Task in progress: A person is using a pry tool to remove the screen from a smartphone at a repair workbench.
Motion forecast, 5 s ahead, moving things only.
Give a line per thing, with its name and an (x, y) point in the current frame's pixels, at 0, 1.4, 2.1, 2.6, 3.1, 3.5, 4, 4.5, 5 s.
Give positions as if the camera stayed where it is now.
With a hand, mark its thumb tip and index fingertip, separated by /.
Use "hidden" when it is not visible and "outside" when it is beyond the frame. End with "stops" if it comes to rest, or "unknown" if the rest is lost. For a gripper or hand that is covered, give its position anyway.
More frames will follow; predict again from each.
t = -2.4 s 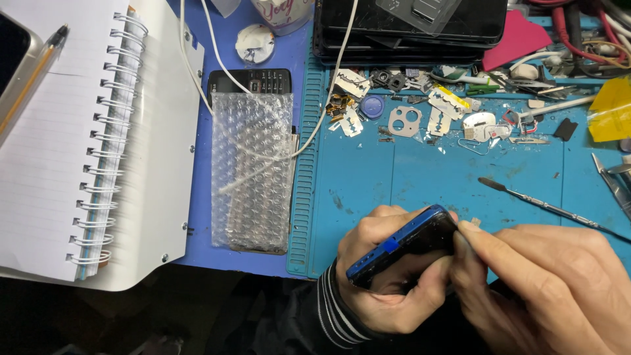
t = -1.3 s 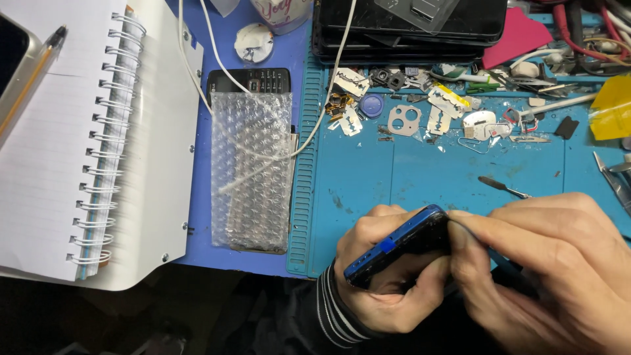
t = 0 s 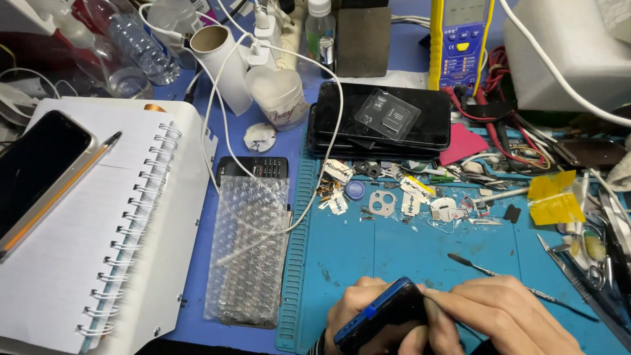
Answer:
left hand: (420, 327)/(409, 303) (413, 324)/(396, 288) (410, 330)/(393, 298) (412, 331)/(391, 293) (415, 334)/(395, 296) stops
right hand: (422, 310)/(427, 291) (429, 298)/(437, 288) (432, 312)/(433, 288) (424, 308)/(428, 287) (422, 301)/(432, 285) (429, 307)/(436, 292) stops

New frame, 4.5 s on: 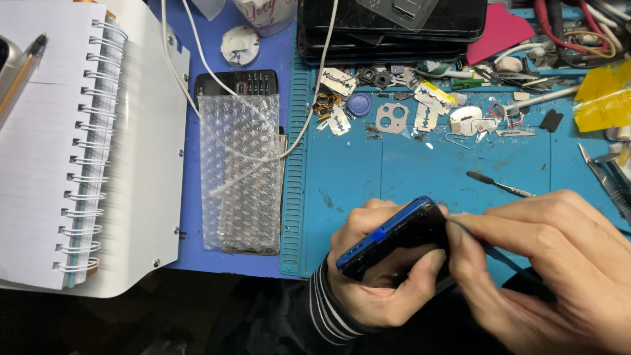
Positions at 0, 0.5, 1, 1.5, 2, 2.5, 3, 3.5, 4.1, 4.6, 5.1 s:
blue smartphone with black screen: (393, 245) (394, 242) (391, 241) (389, 267) (398, 246) (397, 255) (411, 263) (415, 274) (425, 296) (420, 305) (405, 319)
dark blue pry tool: (507, 261) (504, 259) (496, 249) (481, 266) (514, 244) (520, 255) (530, 273) (555, 259) (575, 248) (517, 277) (493, 283)
left hand: (429, 256)/(409, 217) (430, 254)/(410, 215) (428, 251)/(410, 217) (426, 263)/(409, 242) (435, 254)/(419, 222) (442, 263)/(424, 227) (441, 278)/(431, 242) (430, 278)/(435, 228) (432, 304)/(446, 247) (431, 307)/(444, 290) (409, 312)/(428, 306)
right hand: (453, 219)/(459, 207) (451, 223)/(459, 208) (447, 213)/(459, 195) (433, 244)/(440, 226) (453, 224)/(458, 206) (455, 228)/(463, 211) (469, 237)/(482, 219) (464, 296)/(461, 287) (533, 214)/(547, 205) (477, 264)/(475, 248) (465, 281)/(453, 255)

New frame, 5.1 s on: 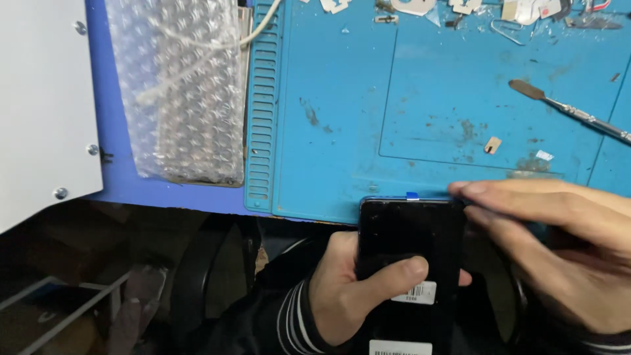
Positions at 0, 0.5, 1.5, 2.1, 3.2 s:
blue smartphone with black screen: (407, 276) (398, 261) stops
dark blue pry tool: (537, 229) (533, 226) (524, 221) (490, 233) hidden
left hand: (415, 269)/(440, 258) (404, 246)/(378, 278) (411, 276)/(404, 283) (408, 272)/(405, 274) (412, 278)/(410, 270)
right hand: (492, 224)/(483, 190) (492, 202)/(492, 179) (476, 218)/(491, 201) (457, 218)/(464, 205) (467, 217)/(447, 213)

